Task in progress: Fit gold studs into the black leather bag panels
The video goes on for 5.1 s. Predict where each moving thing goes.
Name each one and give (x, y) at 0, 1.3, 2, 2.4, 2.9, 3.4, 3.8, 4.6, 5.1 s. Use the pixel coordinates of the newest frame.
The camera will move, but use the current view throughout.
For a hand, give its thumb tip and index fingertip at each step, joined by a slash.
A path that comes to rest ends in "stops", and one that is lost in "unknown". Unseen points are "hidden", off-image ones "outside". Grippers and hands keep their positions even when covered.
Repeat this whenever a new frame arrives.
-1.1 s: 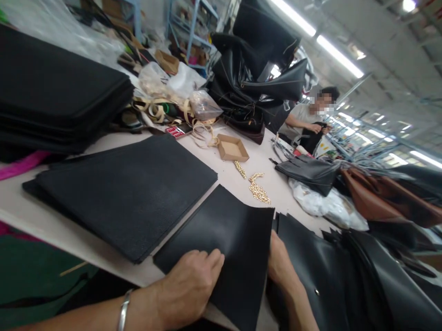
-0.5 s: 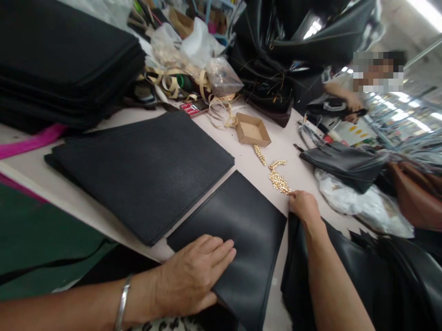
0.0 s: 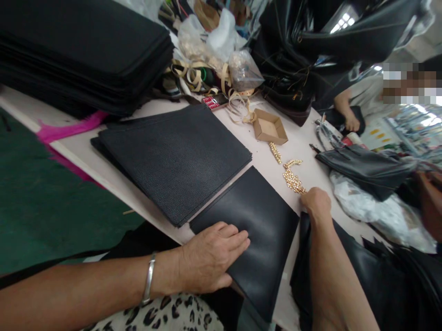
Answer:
black leather panel: (252, 232) (248, 224) (248, 222) (248, 224) (315, 263) (348, 290) stops
gold stud: hidden (246, 238) (246, 235) (249, 238) (313, 274) (336, 296) (362, 321) stops
left hand: (235, 277)/(251, 244) (235, 276)/(241, 254) (230, 265)/(241, 268) (235, 267)/(245, 270) (257, 249)/(257, 232) (281, 240)/(281, 241) (260, 226)/(268, 222) (172, 204)/(219, 188) (111, 187)/(130, 186)

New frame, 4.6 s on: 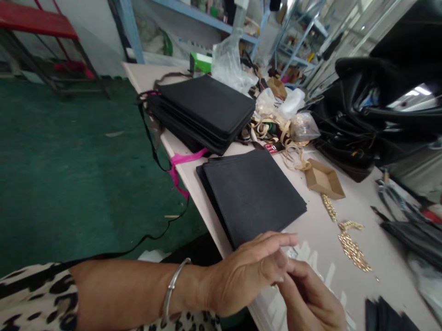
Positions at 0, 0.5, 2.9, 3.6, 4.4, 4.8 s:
black leather panel: (254, 193) (254, 193) hidden hidden (301, 279) (302, 277)
left hand: (290, 249)/(301, 239) (218, 209)/(218, 208) unknown
right hand: (274, 273)/(270, 265) (256, 196)/(253, 194) (370, 269)/(376, 267) (380, 273)/(381, 273) (311, 300)/(302, 296) (309, 297)/(301, 296)

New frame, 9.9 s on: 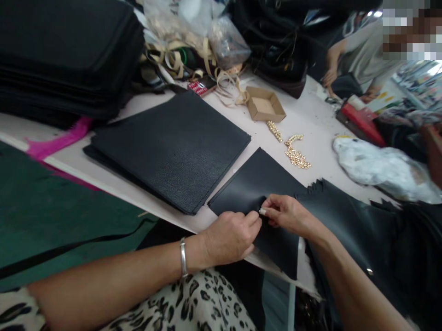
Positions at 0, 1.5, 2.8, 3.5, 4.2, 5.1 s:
black leather panel: (260, 200) (268, 203) (306, 216) stops
gold stud: (260, 211) (249, 207) (356, 227) stops
left hand: (252, 241)/(259, 224) (243, 229)/(264, 226) (220, 199)/(253, 190) (206, 218)/(219, 202) (201, 213)/(208, 200) (199, 223)/(203, 201)
right hand: (262, 209)/(264, 212) (304, 202)/(302, 192) (295, 260)/(295, 241) (213, 218)/(198, 216) (204, 218)/(191, 211) (207, 219)/(189, 210)

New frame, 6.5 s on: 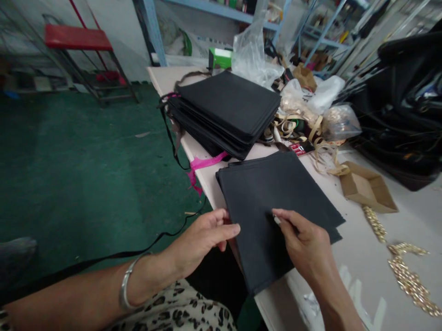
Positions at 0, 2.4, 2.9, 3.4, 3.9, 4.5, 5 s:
black leather panel: (273, 216) outside (338, 325) (346, 330) (345, 330) (347, 330) (344, 322)
left hand: (243, 226)/(240, 224) outside outside outside outside outside outside
right hand: (282, 217)/(273, 212) outside (423, 305)/(409, 294) (420, 296)/(419, 295) outside outside outside

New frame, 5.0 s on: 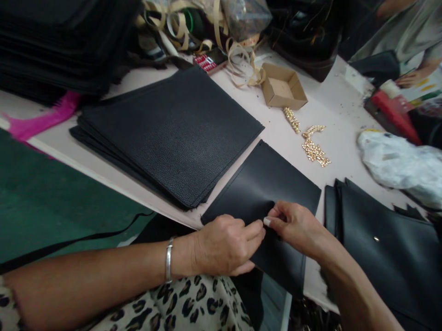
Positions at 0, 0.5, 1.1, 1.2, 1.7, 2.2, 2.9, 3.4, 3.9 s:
black leather panel: (266, 207) (273, 207) (338, 232) (406, 255) outside outside hidden hidden hidden
black leather panel: (180, 133) (180, 133) (180, 133) (180, 133) (180, 133) (180, 133) (180, 133) (180, 133) (168, 187)
gold stud: (264, 222) (273, 222) (318, 240) (358, 242) outside hidden hidden hidden hidden
left hand: (253, 265)/(264, 233) (248, 243)/(265, 237) (271, 250)/(279, 237) (265, 222)/(286, 235) (246, 203)/(280, 217) (189, 183)/(223, 195) (97, 161)/(104, 155) (94, 175)/(107, 170) (101, 189)/(129, 192)
right hand: (270, 219)/(271, 224) (284, 210)/(285, 207) (402, 251)/(395, 224) outside (279, 285)/(267, 260) (209, 252)/(194, 244) (120, 242)/(62, 219) (185, 141)/(189, 142) (165, 173)/(172, 174)

